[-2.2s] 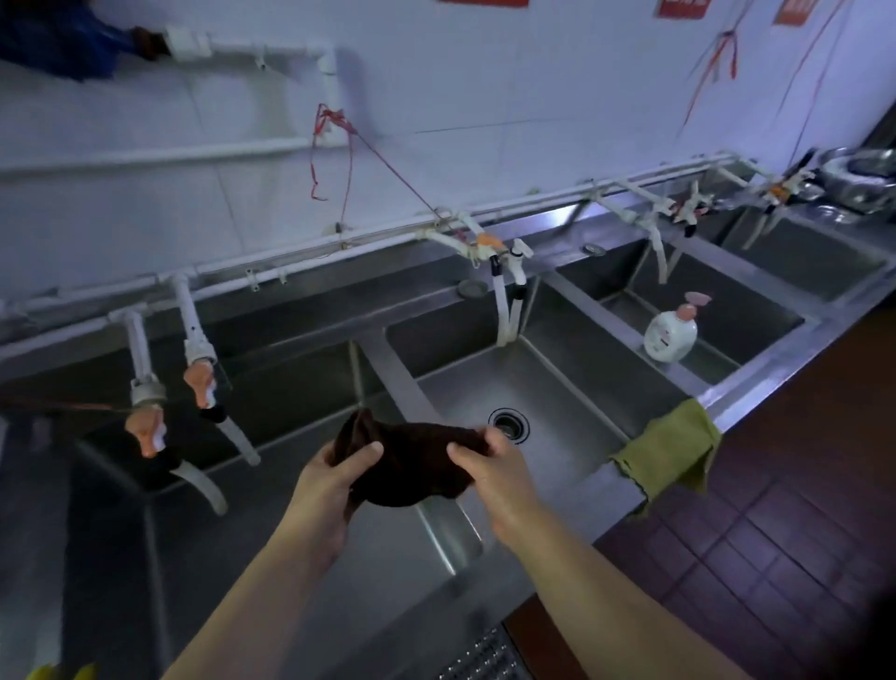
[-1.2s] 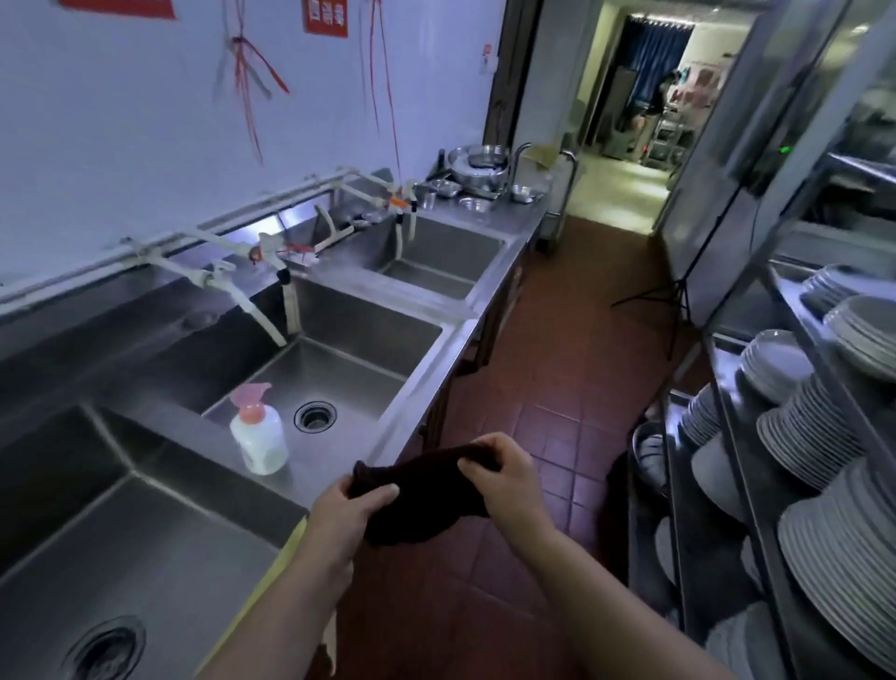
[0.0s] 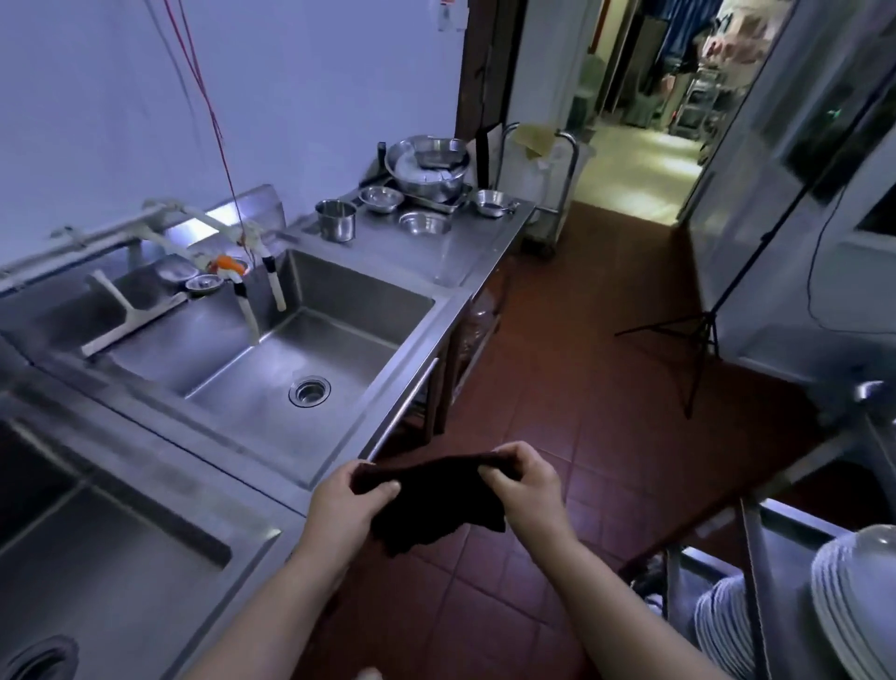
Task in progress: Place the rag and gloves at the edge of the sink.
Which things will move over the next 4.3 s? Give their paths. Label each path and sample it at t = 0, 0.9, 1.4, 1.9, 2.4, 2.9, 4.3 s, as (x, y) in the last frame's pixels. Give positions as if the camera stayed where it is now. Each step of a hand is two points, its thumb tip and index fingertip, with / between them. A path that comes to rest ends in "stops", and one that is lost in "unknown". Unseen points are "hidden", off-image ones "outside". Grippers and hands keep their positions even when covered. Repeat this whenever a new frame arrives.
dark brown rag: (437, 498) (395, 294) (392, 266) (373, 272) stops
left hand: (396, 486)/(388, 478) (369, 284)/(365, 286) (369, 263)/(369, 263) (345, 271)/(345, 271) (348, 273)/(339, 278) (322, 293)/(319, 292) outside
right hand: (484, 472)/(489, 466) (423, 271)/(414, 262) (397, 237)/(390, 231) (373, 243)/(368, 237) (375, 239)/(367, 238) (329, 264)/(324, 271) outside

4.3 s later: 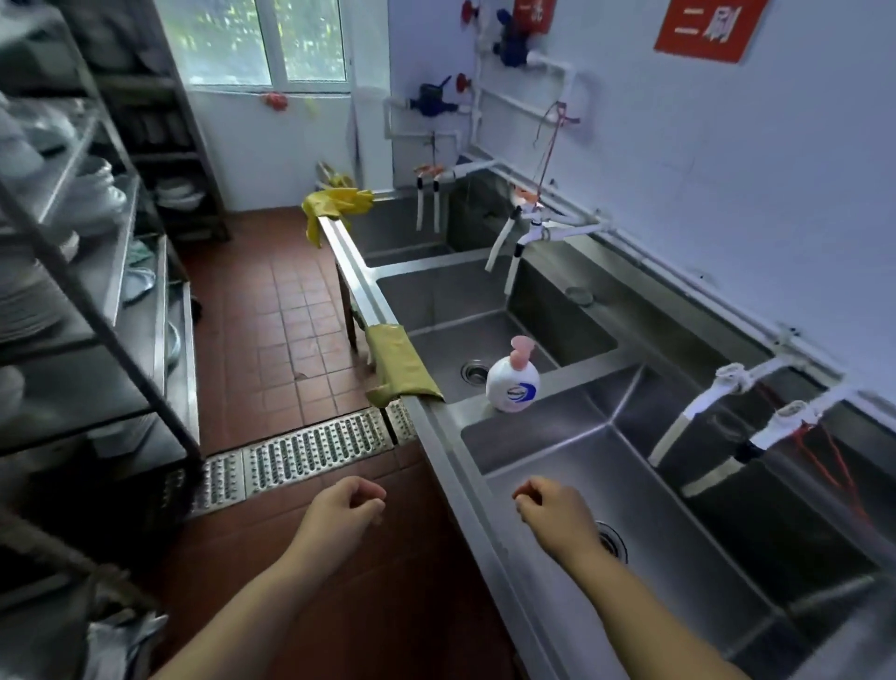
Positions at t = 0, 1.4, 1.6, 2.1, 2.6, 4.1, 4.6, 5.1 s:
yellow-green cloth: (400, 365) (390, 319) (405, 329) (651, 666) hidden hidden hidden hidden
white soap bottle with pink pump: (512, 380) (511, 396) (540, 451) outside hidden hidden outside outside
left hand: (377, 510)/(382, 504) (424, 377)/(424, 381) (465, 375)/(458, 380) (752, 634)/(746, 637) unknown
right hand: (520, 500)/(513, 508) (533, 396)/(544, 399) (562, 449)/(572, 453) outside unknown

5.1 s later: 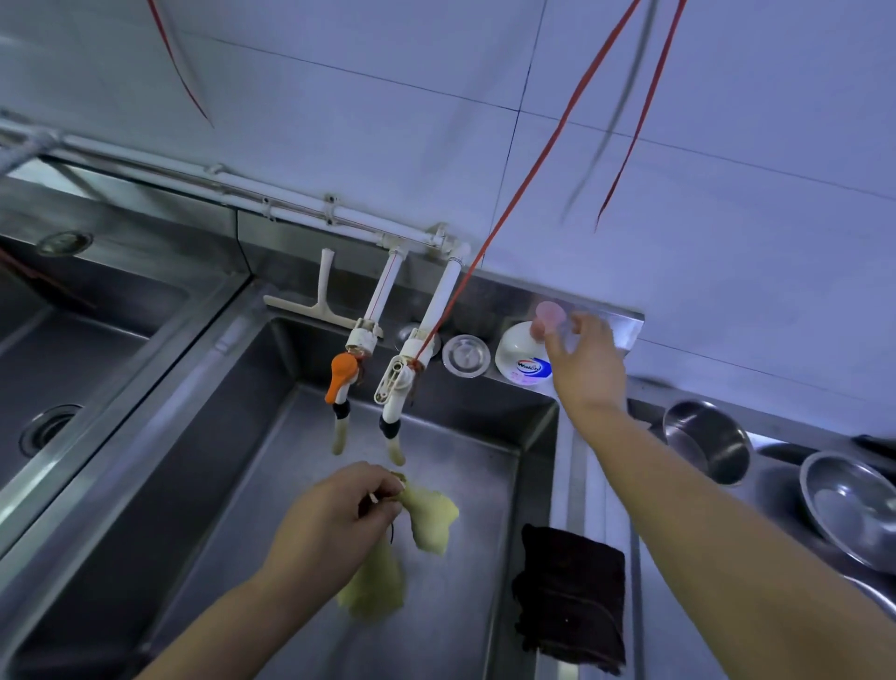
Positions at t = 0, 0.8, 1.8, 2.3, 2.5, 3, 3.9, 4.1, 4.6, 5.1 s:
yellow-green cloth: (396, 540) outside outside outside outside outside outside outside outside outside
left hand: (396, 507)/(401, 509) outside outside outside outside outside outside outside outside/(140, 631) outside
right hand: (553, 327)/(566, 328) outside outside outside outside outside outside outside outside outside

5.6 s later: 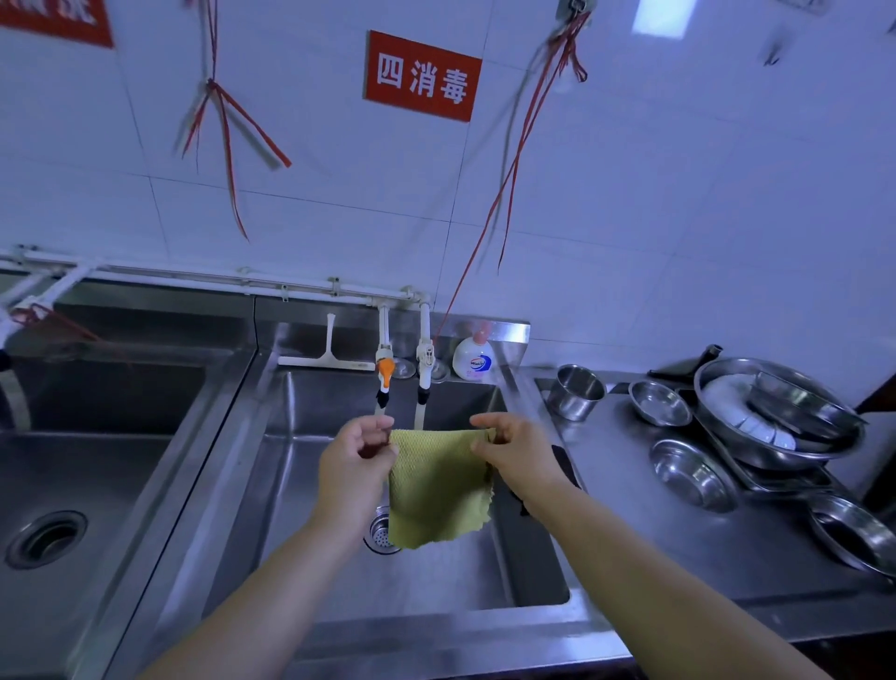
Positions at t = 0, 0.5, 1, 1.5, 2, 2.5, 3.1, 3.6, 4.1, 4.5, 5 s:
dark brown rag: (563, 465) (563, 465) (563, 465) (563, 465) (563, 465) (549, 461) (543, 432) (540, 431) (537, 434) (541, 424) hidden
yellow-green cloth: (440, 484) (441, 460) (503, 429) (538, 418) (518, 404) (520, 403) (520, 403) (520, 403) (520, 403) (520, 403) hidden
left hand: (392, 447)/(394, 425) (420, 415)/(429, 411) (483, 444)/(477, 433) (532, 413)/(523, 415) (503, 412)/(488, 400) (520, 449)/(510, 441) (515, 428)/(510, 427) (525, 454)/(524, 435) (517, 453)/(514, 436) (400, 466)/(399, 459) outside
right hand: (473, 443)/(472, 419) (488, 433)/(484, 427) (517, 409)/(518, 417) (549, 399)/(552, 410) (541, 402)/(540, 394) (559, 441)/(553, 436) (553, 425)/(555, 419) (546, 436)/(541, 430) (540, 436)/(531, 433) (435, 444)/(437, 446) (44, 588)/(68, 583)

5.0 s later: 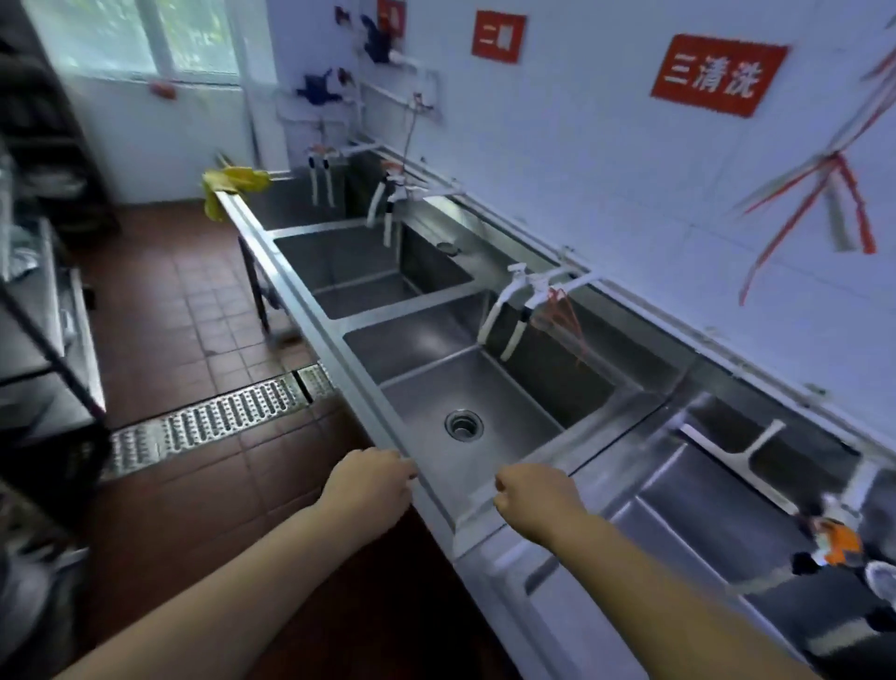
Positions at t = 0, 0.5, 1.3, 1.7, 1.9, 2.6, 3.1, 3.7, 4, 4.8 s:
yellow rubber glove: (237, 177) (237, 177) (237, 177) (237, 177) (237, 177) (237, 177) (237, 177) (233, 179) (226, 187) (220, 183)
left hand: (411, 481)/(414, 471) (226, 385)/(230, 383) (110, 256)/(111, 260) (99, 212)/(103, 218) (119, 201)/(124, 206) (149, 158)/(156, 160) (174, 155)/(182, 160) (222, 158)/(230, 158) (234, 163)/(233, 166) (236, 162)/(235, 163)
right hand: (504, 487)/(511, 494) (330, 375)/(339, 379) (199, 241)/(208, 246) (175, 210)/(185, 214) (196, 201)/(204, 206) (208, 163)/(212, 169) (212, 163)/(216, 169) (229, 165)/(231, 171) (225, 168)/(231, 174) (223, 164)/(218, 159)

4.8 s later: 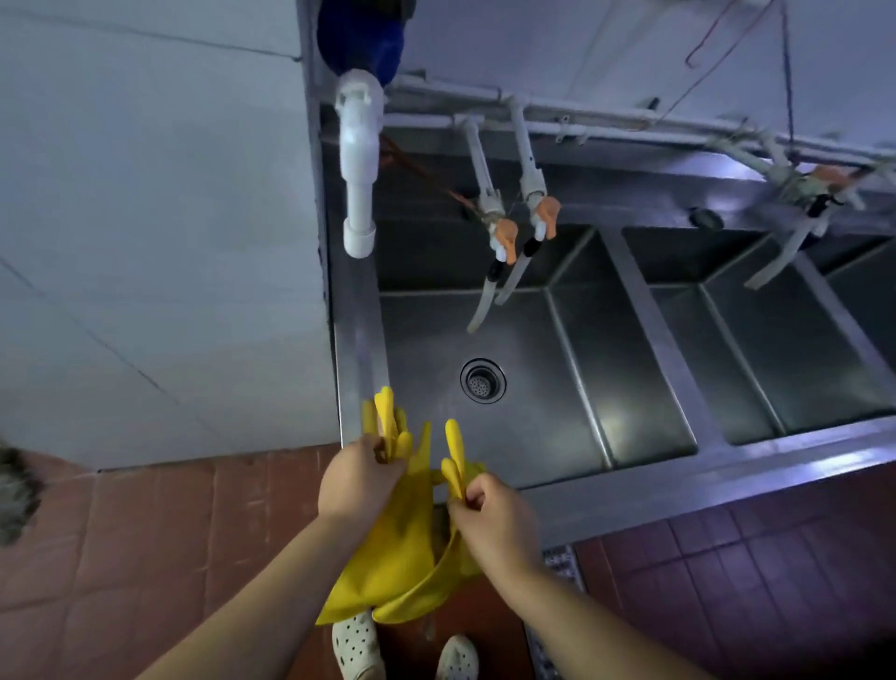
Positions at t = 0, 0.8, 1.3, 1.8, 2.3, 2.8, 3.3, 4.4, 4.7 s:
yellow rubber glove: (381, 533) (783, 468) outside outside outside outside outside outside outside
yellow rubber glove: (445, 561) (825, 549) outside outside outside outside outside outside outside
left hand: (401, 454)/(387, 460) (847, 434)/(875, 437) outside outside outside outside outside outside outside
right hand: (447, 498)/(468, 509) outside outside outside outside outside outside outside outside

